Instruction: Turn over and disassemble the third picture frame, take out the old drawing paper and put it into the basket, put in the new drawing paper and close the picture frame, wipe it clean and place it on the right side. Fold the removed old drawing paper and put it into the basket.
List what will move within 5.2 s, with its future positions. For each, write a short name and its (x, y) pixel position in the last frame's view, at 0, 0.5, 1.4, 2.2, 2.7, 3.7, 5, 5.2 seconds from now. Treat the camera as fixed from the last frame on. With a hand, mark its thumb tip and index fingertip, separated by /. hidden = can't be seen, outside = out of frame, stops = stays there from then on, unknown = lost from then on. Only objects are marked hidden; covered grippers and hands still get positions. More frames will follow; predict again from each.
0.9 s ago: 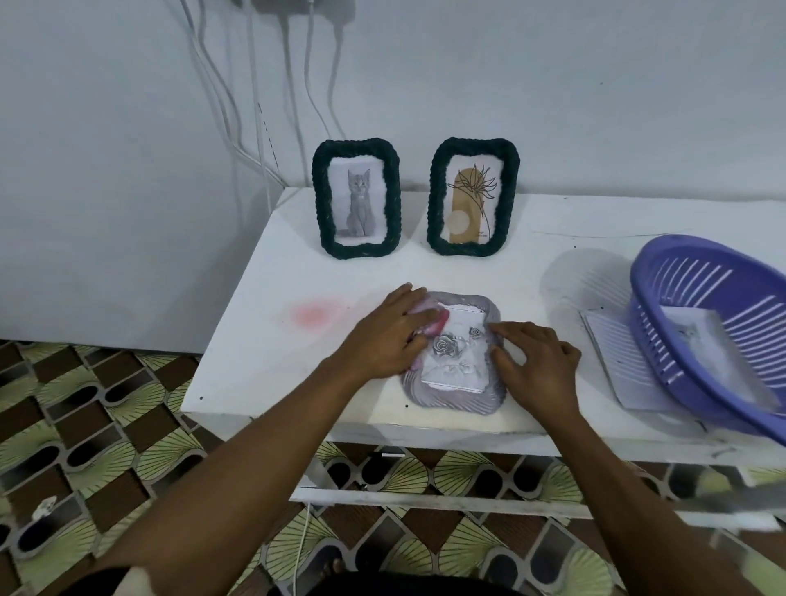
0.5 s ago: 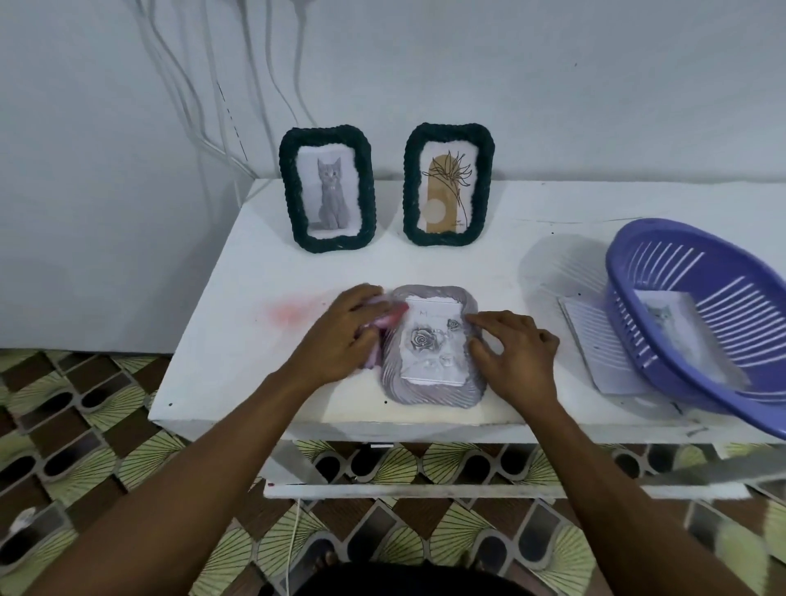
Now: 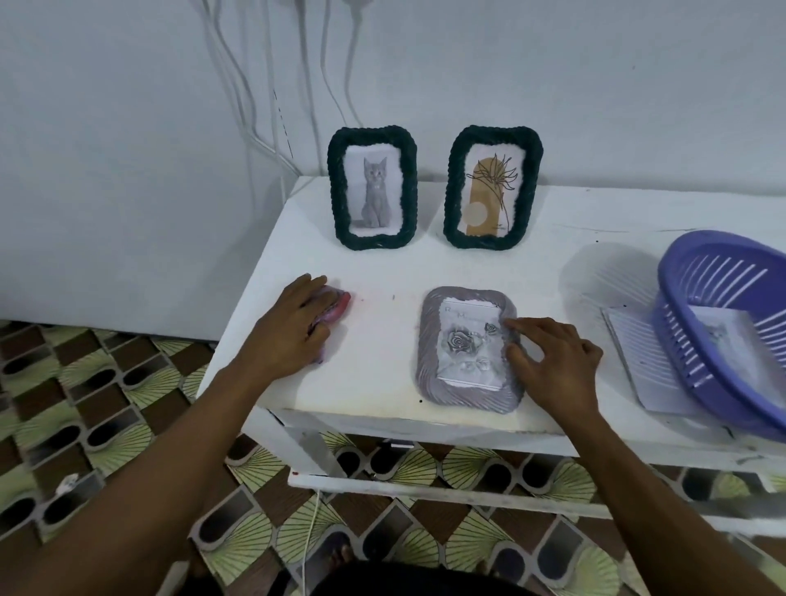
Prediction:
pink and purple folded cloth: (327, 312) (292, 324) stops
gray picture frame with rose drawing: (469, 348) (469, 348) (584, 220) (616, 191) stops
white paper with cat drawing: (641, 361) (641, 361) (641, 361) (641, 361) (641, 361) (643, 327) (598, 305) (610, 301)
left hand: (323, 320)/(329, 294) (392, 343)/(378, 297) (546, 227)/(580, 183) (582, 200)/(620, 163) (605, 214)/(613, 173) (616, 340)/(649, 323) (577, 299)/(597, 254) (585, 289)/(609, 266)
right hand: (512, 343)/(506, 323) (507, 345)/(504, 324) (648, 235)/(644, 195) (670, 204)/(659, 182) (673, 220)/(670, 197) (705, 282)/(704, 256) (638, 319)/(639, 290) (641, 298)/(645, 277)

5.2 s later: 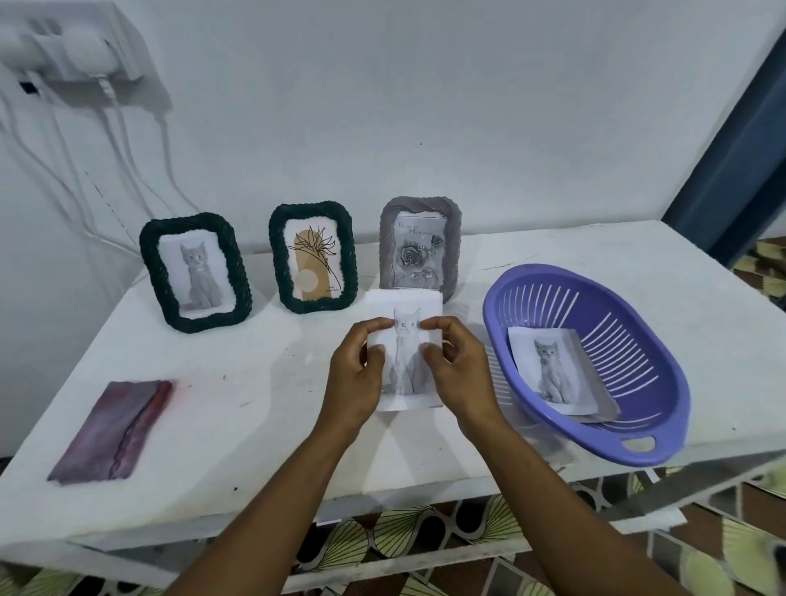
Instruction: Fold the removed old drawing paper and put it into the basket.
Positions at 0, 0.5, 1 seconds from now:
white paper with cat drawing: (404, 349) (560, 320) (547, 365)
left hand: (376, 343)/(390, 319) (508, 357)/(508, 327) (506, 358)/(500, 327)
right hand: (426, 342)/(420, 325) (591, 321)/(580, 296) (566, 362)/(563, 335)

